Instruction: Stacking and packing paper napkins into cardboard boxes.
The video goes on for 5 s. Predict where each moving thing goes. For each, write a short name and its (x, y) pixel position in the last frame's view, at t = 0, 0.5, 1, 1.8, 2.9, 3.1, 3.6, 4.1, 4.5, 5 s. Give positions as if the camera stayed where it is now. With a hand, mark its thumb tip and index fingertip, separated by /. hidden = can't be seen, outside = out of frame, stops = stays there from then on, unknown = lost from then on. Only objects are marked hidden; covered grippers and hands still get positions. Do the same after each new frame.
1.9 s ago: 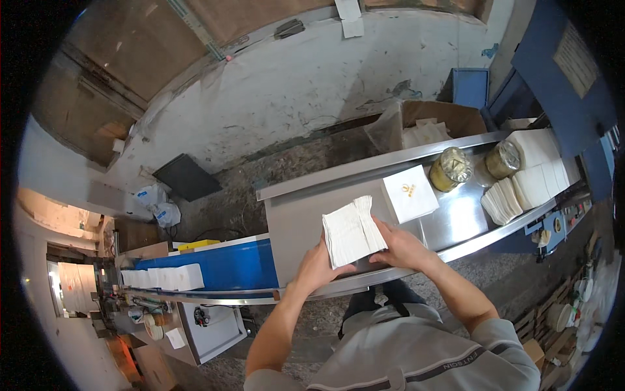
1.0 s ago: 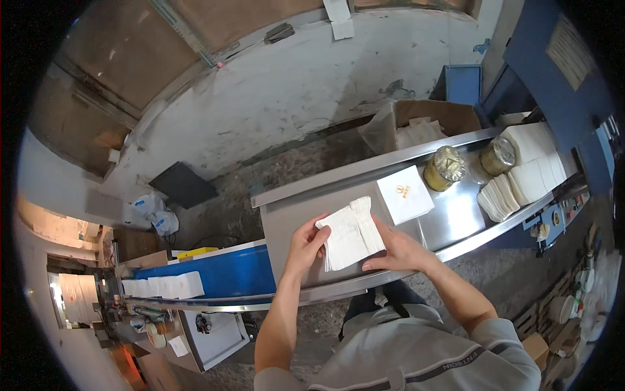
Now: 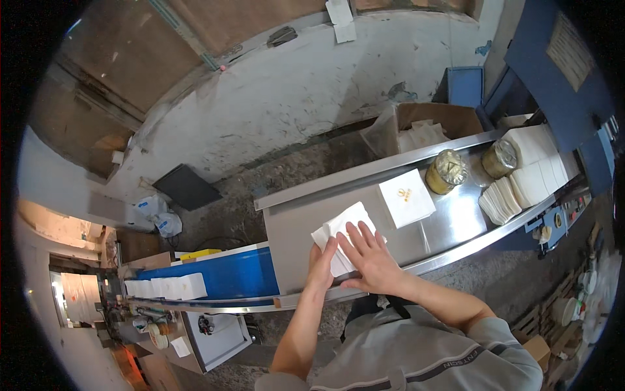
stack of white napkins with gold logo: (342, 233) (333, 247) (341, 241) (347, 239) (336, 242) (336, 242) (326, 244) (321, 247) (314, 247) (314, 247)
thin bunch of white napkins: hidden hidden hidden hidden (369, 235) (366, 228) (380, 222) (384, 233) (452, 208) (464, 211)
left hand: (335, 236)/(337, 229) (338, 245)/(324, 230) (350, 242)/(324, 224) (359, 244)/(323, 222) (351, 244)/(318, 223) (350, 248)/(315, 224) (313, 251)/(313, 231) (316, 244)/(294, 233) (376, 224)/(352, 211) (402, 202)/(380, 195)
right hand: (349, 284)/(347, 234) (354, 256)/(350, 227) (365, 271)/(363, 221) (354, 229)/(348, 201) (362, 228)/(366, 196) (369, 244)/(384, 196) (397, 226)/(411, 189) (406, 231)/(398, 214) (474, 210)/(469, 194) (478, 219)/(479, 206)

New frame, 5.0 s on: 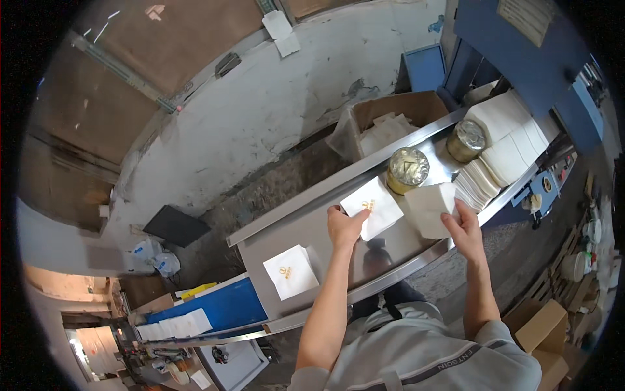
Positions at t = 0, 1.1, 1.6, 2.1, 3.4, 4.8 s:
stack of white napkins with gold logo: (372, 207) (367, 231) (373, 227) (374, 224) (348, 256) (386, 231)
left hand: (367, 211)/(345, 208) (376, 258)/(351, 231) (370, 269)/(345, 230) (369, 263)/(343, 225) (338, 252)/(347, 236) (357, 222)/(347, 211)
right hand: (447, 216)/(447, 200) (384, 263)/(380, 216) (384, 259)/(382, 214) (382, 260)/(382, 210) (382, 227)/(371, 222) (378, 214)/(364, 200)

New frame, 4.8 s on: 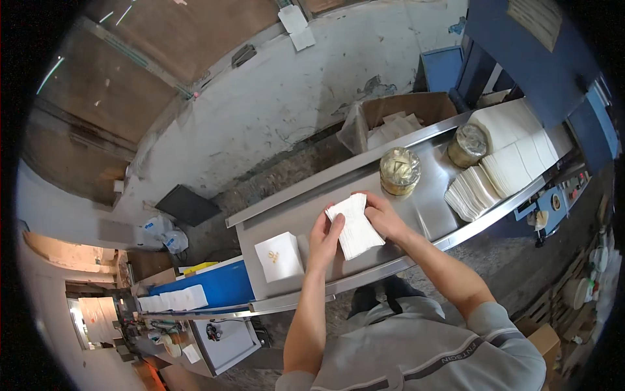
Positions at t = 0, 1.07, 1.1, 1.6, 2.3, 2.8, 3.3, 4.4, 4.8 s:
stack of white napkins with gold logo: (354, 226) (355, 221) (356, 220) (355, 228) (357, 237) (287, 334) (250, 380) (207, 347) (199, 347)
small stack of white napkins with gold logo: (191, 353) (191, 353) (191, 353) (191, 353) (191, 353) (191, 353) (191, 353) (198, 355) (189, 368)
left hand: (343, 216)/(338, 204) (321, 206)/(355, 201) (316, 203)/(356, 200) (304, 205)/(356, 206) (332, 256)/(341, 232) (270, 343)/(275, 325) (242, 383)/(247, 377) (200, 354)/(200, 353) (191, 370)/(193, 368)
right hand: (368, 210)/(356, 195) (355, 203)/(362, 203) (355, 203)/(365, 204) (355, 206)/(370, 210) (396, 205)/(378, 194) (281, 324)/(283, 305) (243, 376)/(245, 366) (202, 344)/(206, 336) (195, 345)/(198, 338)

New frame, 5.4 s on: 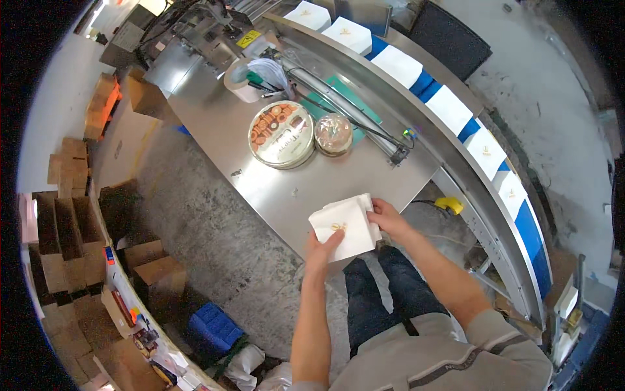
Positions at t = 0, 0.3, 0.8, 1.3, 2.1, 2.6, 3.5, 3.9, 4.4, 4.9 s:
stack of white napkins with gold logo: (366, 210) (361, 208) (349, 221) (353, 218) (352, 212) (353, 212) (356, 217) (352, 215) (352, 216) (348, 213)
left hand: (345, 231)/(332, 220) (348, 232)/(335, 218) (337, 221)/(321, 213) (306, 220)/(327, 215) (363, 226)/(341, 208) (365, 233)/(341, 210) (354, 231)/(346, 220) (355, 221)/(350, 216) (333, 218)/(325, 208) (353, 212)/(346, 205)
right hand: (367, 216)/(365, 204) (367, 216)/(364, 204) (364, 211)/(362, 203) (379, 200)/(361, 203) (379, 237)/(379, 207) (373, 240)/(377, 198) (368, 227)/(368, 209) (359, 226)/(356, 204) (382, 198)/(371, 187) (363, 194)/(363, 177)

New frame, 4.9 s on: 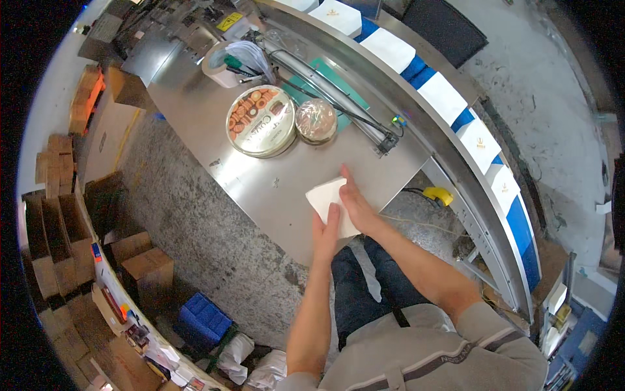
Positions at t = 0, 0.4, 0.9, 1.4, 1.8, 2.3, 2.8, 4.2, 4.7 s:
stack of white napkins with gold logo: (331, 205) (372, 220) (456, 252) (516, 309) (517, 319) (533, 236) (505, 219) (522, 219) (519, 218)
left hand: (336, 205)/(329, 197) (335, 214)/(352, 201) (420, 244)/(428, 223) (484, 317)/(497, 288) (516, 308)/(513, 292) (532, 227)/(524, 219) (503, 212)/(497, 206) (497, 221)/(510, 195) (516, 208)/(508, 185)
right hand: (347, 187)/(347, 167) (404, 207)/(414, 164) (481, 241)/(465, 209) (503, 330)/(533, 295) (516, 325)/(525, 301) (537, 246)/(529, 232) (510, 226)/(504, 218) (509, 232)/(520, 210) (513, 231)/(508, 228)

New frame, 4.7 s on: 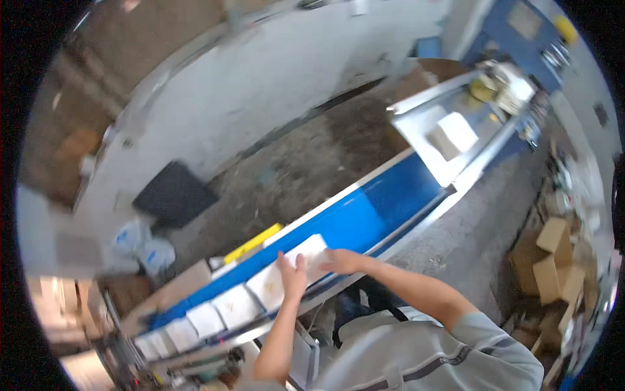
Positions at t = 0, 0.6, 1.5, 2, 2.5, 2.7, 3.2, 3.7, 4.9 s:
stack of white napkins with gold logo: (311, 256) (328, 261) hidden hidden hidden hidden hidden hidden hidden
thick stack of white napkins: (512, 100) (512, 100) (512, 100) (512, 100) (517, 96) (523, 90) (524, 91) (523, 93) (519, 93)
left hand: (300, 258)/(280, 255) (372, 231)/(352, 222) (506, 131)/(503, 132) (500, 102)/(493, 119) (514, 98)/(511, 100) (514, 95)/(512, 98) (520, 95)/(515, 96) (520, 98)/(512, 96) (522, 108)/(510, 95)
right hand: (321, 269)/(327, 256) (453, 252)/(444, 245) (514, 206)/(509, 204) (519, 155)/(512, 154) (531, 119)/(525, 115) (530, 106)/(530, 96) (527, 106)/(532, 95) (529, 108)/(529, 105) (527, 107)/(514, 93)

